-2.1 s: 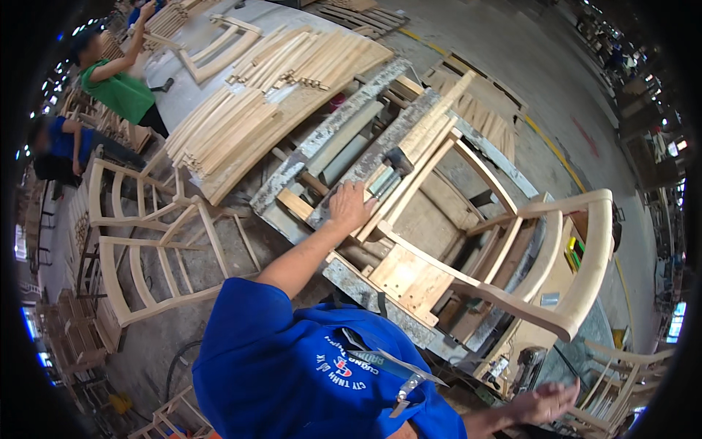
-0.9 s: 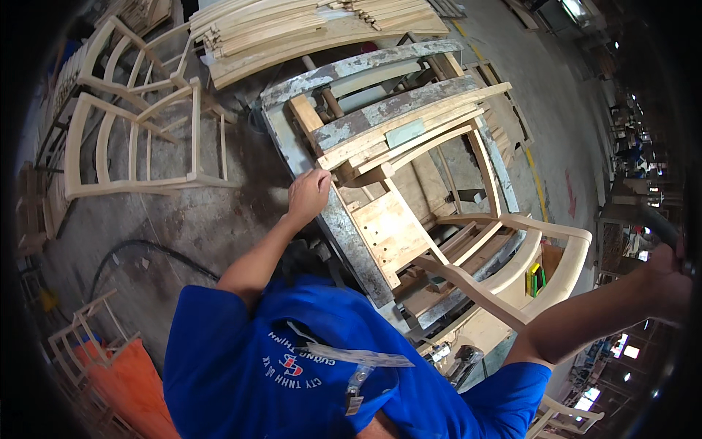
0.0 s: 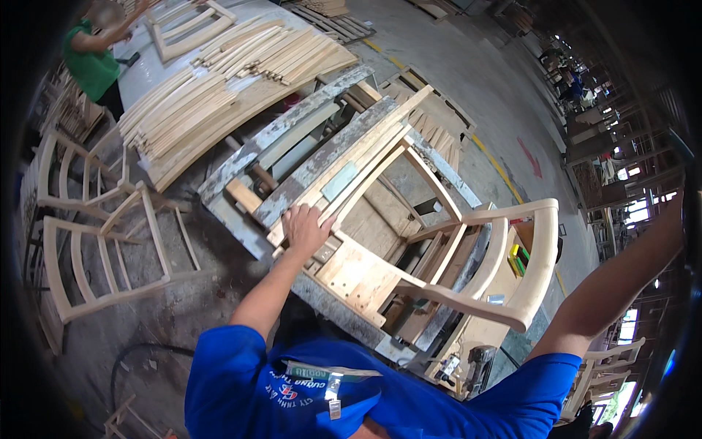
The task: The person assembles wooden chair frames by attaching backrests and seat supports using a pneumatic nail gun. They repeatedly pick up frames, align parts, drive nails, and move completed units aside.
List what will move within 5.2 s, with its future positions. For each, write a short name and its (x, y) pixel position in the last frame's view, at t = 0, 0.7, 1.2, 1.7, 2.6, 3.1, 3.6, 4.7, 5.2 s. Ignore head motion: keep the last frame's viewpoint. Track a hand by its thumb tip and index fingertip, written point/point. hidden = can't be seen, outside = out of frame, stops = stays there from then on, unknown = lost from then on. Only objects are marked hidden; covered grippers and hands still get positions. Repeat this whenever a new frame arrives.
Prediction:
black-handled mallet: (518, 173) (556, 179) (333, 174) (321, 166) (322, 179) stops
pneumatic nail gun: (479, 368) (479, 368) (479, 368) (479, 368) (487, 373) (462, 289) (449, 245) (440, 238) (452, 224)
left hand: (331, 220)/(318, 216) (371, 212)/(361, 200) (343, 178)/(337, 172) (333, 171)/(327, 160) (365, 236)/(365, 225) (426, 328)/(413, 335) (443, 278)/(450, 295) (425, 269)/(437, 292) (425, 227)/(428, 241)

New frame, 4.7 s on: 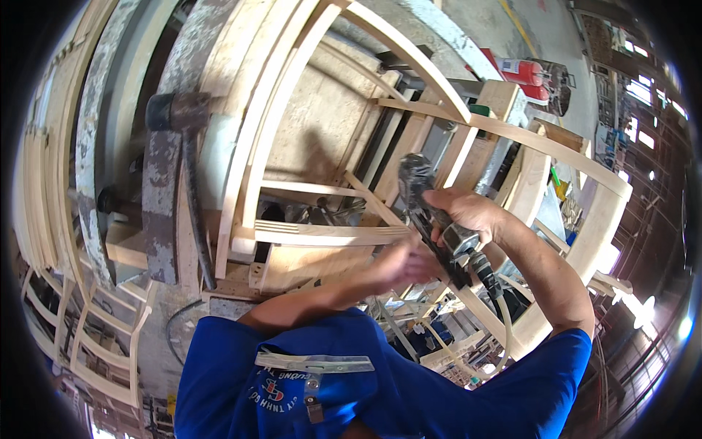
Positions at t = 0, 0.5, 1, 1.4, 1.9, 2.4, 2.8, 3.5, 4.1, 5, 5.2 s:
pneumatic nail gun: (437, 216) (461, 152) (463, 148) (453, 151) (401, 45) (401, 42) (368, 155) (307, 222) (340, 191) (327, 74) (330, 76)
left hand: (411, 225)/(430, 249) (407, 137)/(415, 154) (413, 132)/(418, 149) (400, 130)/(407, 148) (324, 52)/(356, 54) (328, 47)/(361, 53) (318, 156)/(347, 157) (280, 230)/(301, 235) (326, 197)/(325, 218) (302, 64)/(309, 2) (299, 65)/(308, 3)
right hand: (427, 195)/(427, 211) (445, 176)/(446, 149) (447, 173)/(446, 141) (442, 179)/(433, 148) (388, 97)/(368, 64) (391, 92)/(377, 66) (379, 132)/(365, 131) (324, 174)/(302, 186) (335, 162)/(339, 170) (309, 73)/(306, 88) (319, 71)/(325, 82)

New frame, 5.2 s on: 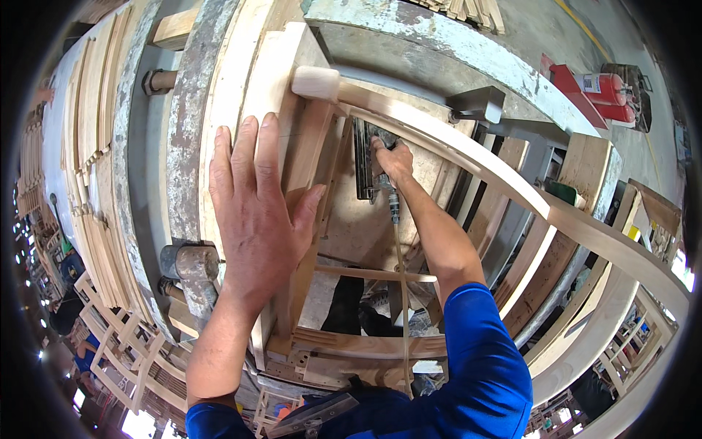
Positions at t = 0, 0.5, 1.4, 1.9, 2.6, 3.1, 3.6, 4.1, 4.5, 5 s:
pneumatic nail gun: (375, 159) (427, 209) (434, 207) (354, 244) (361, 251) (427, 243) (428, 238) (411, 244) (377, 431) (545, 412)
left hand: (303, 189)/(271, 120) (301, 185)/(273, 119) (302, 185)/(272, 119) (302, 170)/(283, 115) (299, 173)/(279, 117) (305, 184)/(271, 116) (305, 188)/(273, 116) (307, 172)/(275, 110) (307, 170)/(278, 101) (300, 199)/(261, 137)
right hand: (375, 139)/(386, 148) (436, 186)/(410, 196) (448, 187)/(426, 188) (348, 229)/(364, 226) (347, 243)/(364, 242) (425, 247)/(427, 232) (431, 242)/(427, 229) (410, 243)/(418, 226) outside/(396, 428) (523, 424)/(541, 418)

